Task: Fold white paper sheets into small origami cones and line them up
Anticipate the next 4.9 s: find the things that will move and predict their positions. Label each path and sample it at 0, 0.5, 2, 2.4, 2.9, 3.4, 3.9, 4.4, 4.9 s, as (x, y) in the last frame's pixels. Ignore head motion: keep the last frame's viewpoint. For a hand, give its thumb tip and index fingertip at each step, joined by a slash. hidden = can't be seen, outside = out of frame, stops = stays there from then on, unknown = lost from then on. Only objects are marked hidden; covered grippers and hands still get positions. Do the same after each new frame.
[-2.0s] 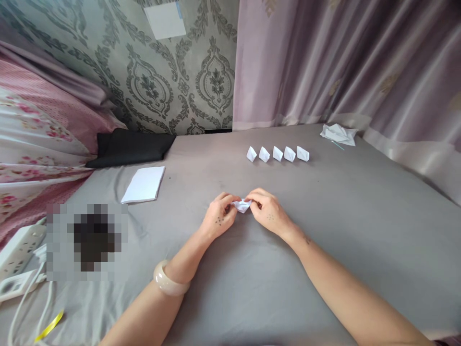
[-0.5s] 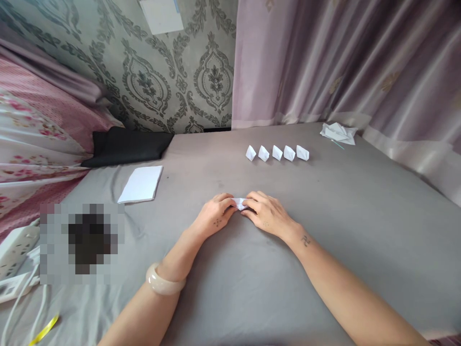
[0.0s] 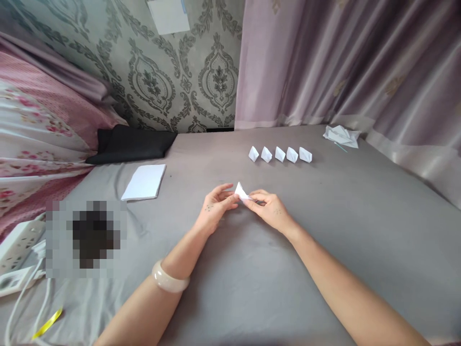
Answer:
folded white origami piece: (241, 192) (245, 196) (247, 193) (245, 193) (241, 191) (240, 197) (239, 201) (239, 202) (238, 195)
left hand: (239, 196)/(236, 186) (242, 199)/(242, 195) (249, 203)/(247, 192) (245, 200)/(244, 192) (238, 194)/(238, 189) (242, 197)/(242, 196) (240, 198)/(237, 203) (239, 196)/(237, 203) (240, 197)/(234, 208)
right hand: (245, 201)/(242, 202) (243, 203)/(241, 203) (244, 196)/(242, 196) (244, 195)/(241, 197) (239, 202)/(241, 193) (242, 206)/(239, 205) (244, 209)/(240, 211) stops

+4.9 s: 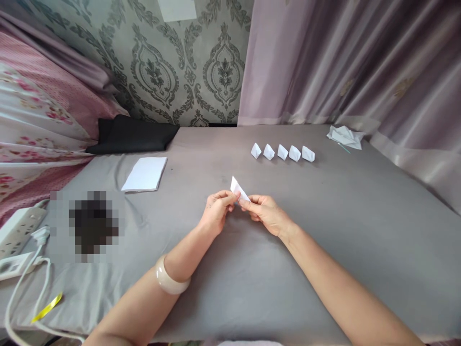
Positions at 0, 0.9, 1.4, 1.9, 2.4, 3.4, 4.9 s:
folded white origami piece: (239, 190) (234, 194) (235, 194) (236, 197) (241, 192) (242, 195) (243, 209)
left hand: (242, 193)/(235, 203) (235, 188)/(228, 199) (235, 187)/(230, 200) (234, 185)/(235, 193) (239, 188)/(237, 184) (240, 191)/(242, 187) (241, 201)/(241, 206)
right hand: (239, 201)/(241, 208) (237, 205)/(237, 213) (235, 205)/(233, 213) (232, 206)/(233, 216) (242, 203)/(240, 215) (241, 199)/(241, 210) (244, 200)/(240, 200)

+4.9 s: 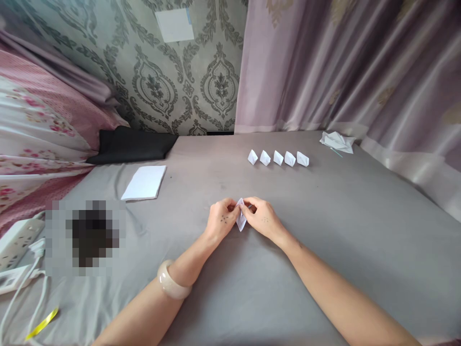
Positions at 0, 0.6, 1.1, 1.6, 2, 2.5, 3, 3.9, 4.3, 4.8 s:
folded white origami piece: (241, 214) (243, 214) (243, 210) (243, 197) (240, 192) (242, 195) (249, 206) (248, 213) (247, 214) (250, 200)
left hand: (240, 206)/(240, 212) (241, 204)/(241, 214) (240, 201)/(239, 208) (239, 196)/(241, 196) (235, 189)/(237, 186) (238, 195)/(241, 189) (245, 202)/(243, 207) (243, 210)/(244, 216) (244, 209)/(245, 213) (248, 201)/(248, 193)
right hand: (242, 205)/(238, 205) (244, 202)/(239, 204) (244, 199)/(239, 200) (252, 192)/(247, 186) (248, 200)/(244, 194) (251, 196)/(246, 196) (257, 206)/(255, 210) (253, 207)/(254, 212) (255, 211)/(257, 215) (253, 207)/(252, 207)

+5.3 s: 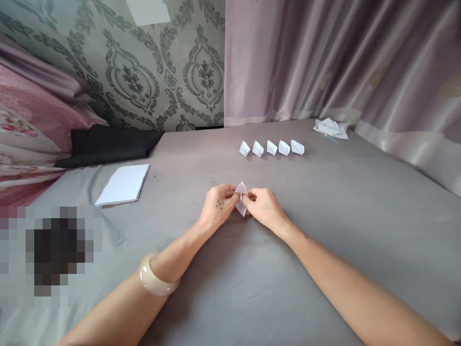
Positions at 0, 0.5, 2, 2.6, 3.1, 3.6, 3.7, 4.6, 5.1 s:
folded white origami piece: (241, 198) (238, 198) (233, 192) (233, 159) (231, 148) stops
left hand: (240, 194)/(243, 193) (236, 194)/(237, 198) (225, 189)/(228, 193) (219, 177)/(219, 178) (219, 180)/(222, 180) (219, 179)/(222, 180) (219, 180)/(222, 180) (222, 183)/(223, 185) (186, 175)/(183, 180)
right hand: (243, 197)/(244, 205) (241, 197)/(244, 207) (242, 203)/(238, 207) (238, 168)/(234, 170) (238, 160)/(233, 159) (237, 158)/(232, 157) (236, 158)/(232, 156) (231, 225)/(228, 211) (236, 224)/(229, 213)

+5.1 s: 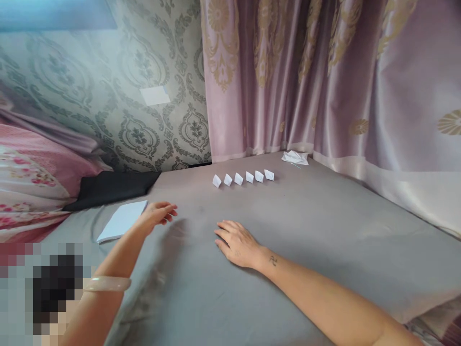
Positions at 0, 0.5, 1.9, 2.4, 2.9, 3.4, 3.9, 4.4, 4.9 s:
white paper sheet: (122, 220) (122, 220) (129, 214) (119, 205) (196, 203) (219, 222) (225, 226) stops
left hand: (178, 206)/(176, 210) (129, 217)/(124, 219) (127, 223)/(122, 216) (122, 215)/(118, 217) (201, 207)/(202, 211) (205, 209)/(217, 217) (210, 221)/(209, 220) (205, 238)/(217, 228) (207, 237)/(217, 234)
right hand: (218, 241)/(214, 234) (218, 240)/(213, 232) (218, 239)/(214, 231) (218, 239)/(214, 231) (222, 219)/(211, 224) (230, 215)/(231, 222) (235, 220)/(235, 213) (238, 222)/(234, 223) (248, 233)/(236, 229)

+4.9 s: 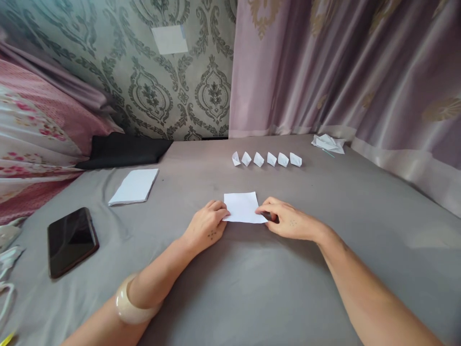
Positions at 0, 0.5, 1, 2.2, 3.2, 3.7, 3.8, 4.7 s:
white paper sheet: (243, 208) (242, 201) (241, 203) (259, 225) (260, 205) (249, 210) (245, 207) (238, 206)
left hand: (222, 219)/(232, 217) (230, 208)/(225, 215) (230, 209)/(236, 209) (251, 211)/(253, 219) (236, 209)/(237, 206) (233, 214)/(246, 210) (231, 213)/(243, 208) (233, 215)/(231, 220)
right hand: (269, 222)/(255, 215) (257, 205)/(262, 215) (257, 205)/(261, 209) (256, 202)/(255, 210) (263, 199)/(263, 201) (250, 198)/(247, 196) (253, 198)/(251, 189) (249, 214)/(244, 217)

